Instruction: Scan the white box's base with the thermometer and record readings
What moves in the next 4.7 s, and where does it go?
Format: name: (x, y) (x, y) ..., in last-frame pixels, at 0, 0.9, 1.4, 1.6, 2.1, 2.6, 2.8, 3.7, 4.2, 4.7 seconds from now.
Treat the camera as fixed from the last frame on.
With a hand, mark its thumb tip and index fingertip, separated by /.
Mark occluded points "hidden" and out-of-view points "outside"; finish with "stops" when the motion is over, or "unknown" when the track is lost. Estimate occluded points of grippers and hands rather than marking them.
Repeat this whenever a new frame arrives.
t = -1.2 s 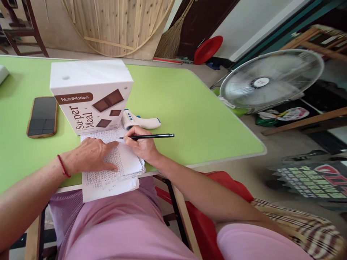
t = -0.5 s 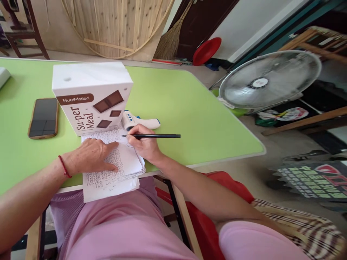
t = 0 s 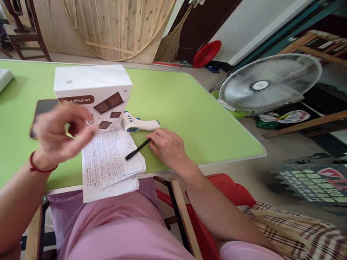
white Super Meal box: (95, 98) (95, 105) (101, 116) stops
white and blue infrared thermometer: (139, 123) (139, 123) (139, 125) (139, 122) (126, 160) (119, 161) stops
left hand: (104, 129)/(93, 124) (90, 125)/(89, 115) (94, 134)/(96, 119) (94, 134)/(96, 120) (94, 137)/(98, 124) (95, 137)/(97, 125) (95, 136)/(98, 126) (95, 137)/(99, 119) (94, 136)/(98, 119) (93, 137)/(96, 124)
right hand: (154, 139)/(146, 139) (131, 154)/(126, 148) (144, 130)/(135, 116) (144, 128)/(136, 117) (113, 179)/(110, 166) (106, 171)/(107, 168) (107, 170)/(108, 170) (105, 169)/(106, 169) (104, 170)/(105, 169) (109, 172)/(113, 173)

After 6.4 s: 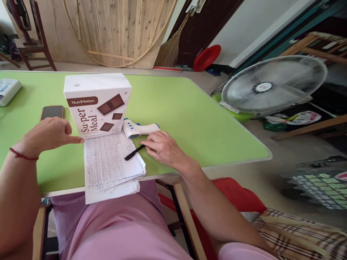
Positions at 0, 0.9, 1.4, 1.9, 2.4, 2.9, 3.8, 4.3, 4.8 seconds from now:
black pen: (137, 151) (148, 141) (143, 143) (142, 145) (143, 144) (143, 144) (145, 145) (146, 143) (147, 143)
left hand: (84, 140)/(69, 137) (120, 173)/(117, 152) stops
right hand: (148, 144)/(141, 145) (127, 144)/(129, 145) (126, 144)/(128, 147) (126, 145)/(128, 148) (127, 144)/(129, 147) (127, 144)/(129, 147) (128, 144)/(130, 147) stops

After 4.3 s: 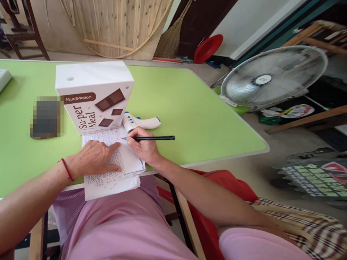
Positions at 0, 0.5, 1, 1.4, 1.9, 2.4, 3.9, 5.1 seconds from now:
white Super Meal box: (95, 97) (95, 97) (95, 97) (95, 97) (95, 97) (96, 97) (110, 124) (110, 126)
white and blue infrared thermometer: (140, 122) (140, 122) (140, 122) (140, 122) (140, 122) (140, 122) hidden (129, 171)
black pen: (149, 138) (150, 137) (148, 138) (148, 138) (146, 152) (135, 151) (144, 142) (144, 142)
left hand: (119, 168)/(117, 148) (119, 168)/(117, 147) (119, 168)/(117, 148) (119, 168)/(116, 148) (118, 155)/(117, 144) (97, 123)/(90, 102) (102, 141)/(106, 119) (103, 148)/(108, 129)
right hand: (129, 138)/(131, 140) (129, 138)/(131, 140) (128, 138)/(130, 141) (128, 138)/(130, 140) (140, 138)/(135, 139) (151, 143)/(140, 140) (139, 128)/(134, 122) (116, 186)/(117, 183)

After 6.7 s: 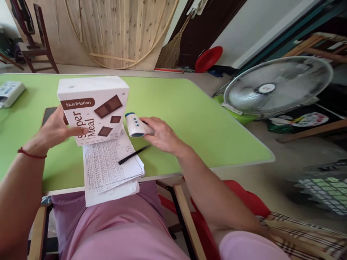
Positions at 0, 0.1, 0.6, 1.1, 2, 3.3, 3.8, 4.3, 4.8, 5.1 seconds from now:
white and blue infrared thermometer: (139, 126) (135, 130) (133, 133) (138, 132) stops
black pen: (134, 154) (134, 154) (134, 154) (138, 158) (151, 148) (147, 148) (148, 149) (149, 148) (148, 149) (150, 147)
right hand: (144, 136)/(136, 122) (142, 135)/(133, 124) (141, 137)/(132, 127) (146, 152)/(143, 155) (128, 149)/(131, 149) (127, 149)/(129, 151) (127, 149)/(129, 151) (128, 148)/(130, 151) stops

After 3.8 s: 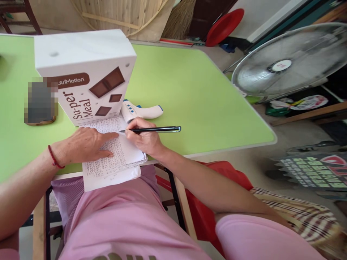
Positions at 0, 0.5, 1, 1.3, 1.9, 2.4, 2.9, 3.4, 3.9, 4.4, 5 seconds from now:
white Super Meal box: (87, 77) (87, 77) (87, 77) (87, 77) (87, 77) (87, 77) (87, 77) (87, 77) (87, 78) (83, 77) (95, 98)
black pen: (150, 130) (152, 129) (151, 130) (154, 128) (153, 128) (153, 128) (152, 128) (164, 140) (138, 136) (132, 135) (134, 129)
left hand: (109, 152)/(115, 135) (110, 152)/(115, 135) (109, 151)/(115, 135) (109, 151)/(116, 135) (110, 151)/(115, 135) (109, 151)/(115, 135) (109, 151)/(114, 135) (111, 141)/(108, 138) (90, 105)/(77, 75) (86, 109)/(74, 89) (91, 122)/(93, 94)
right hand: (127, 131)/(129, 133) (129, 129)/(131, 133) (129, 130)/(131, 134) (130, 128)/(132, 132) (130, 129)/(133, 132) (129, 128)/(131, 131) (129, 129)/(131, 131) (141, 126)/(139, 126) (152, 130)/(144, 130) (135, 136)/(129, 135) (145, 119)/(134, 106)

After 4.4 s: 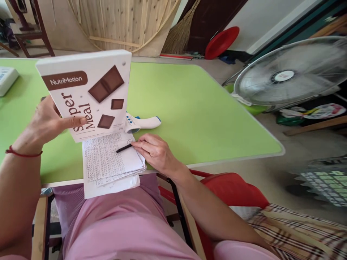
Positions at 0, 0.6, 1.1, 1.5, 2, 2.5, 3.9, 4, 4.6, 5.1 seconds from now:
white Super Meal box: (88, 95) (99, 112) (99, 113) (104, 114) (102, 113) (103, 112) (99, 116) (99, 117) (95, 98) (91, 98)
white and blue infrared thermometer: (141, 123) (139, 122) (168, 123) (119, 154) (117, 154) (117, 154) (147, 107) (143, 114) (136, 123) (139, 123)
left hand: (90, 122)/(81, 104) (94, 133)/(97, 109) (94, 135)/(98, 112) (92, 136)/(96, 121) (92, 133)/(93, 125) (91, 129)/(95, 120) (90, 134)/(96, 116) (91, 135)/(97, 114) (87, 125)/(79, 101) unknown
right hand: (135, 146)/(130, 145) (145, 130)/(135, 118) (138, 145)/(135, 132) (107, 166)/(109, 164) (104, 165)/(106, 165) (104, 164)/(105, 165) (145, 120)/(144, 104) (144, 123)/(140, 108) (142, 127)/(135, 119) (146, 138)/(140, 136)

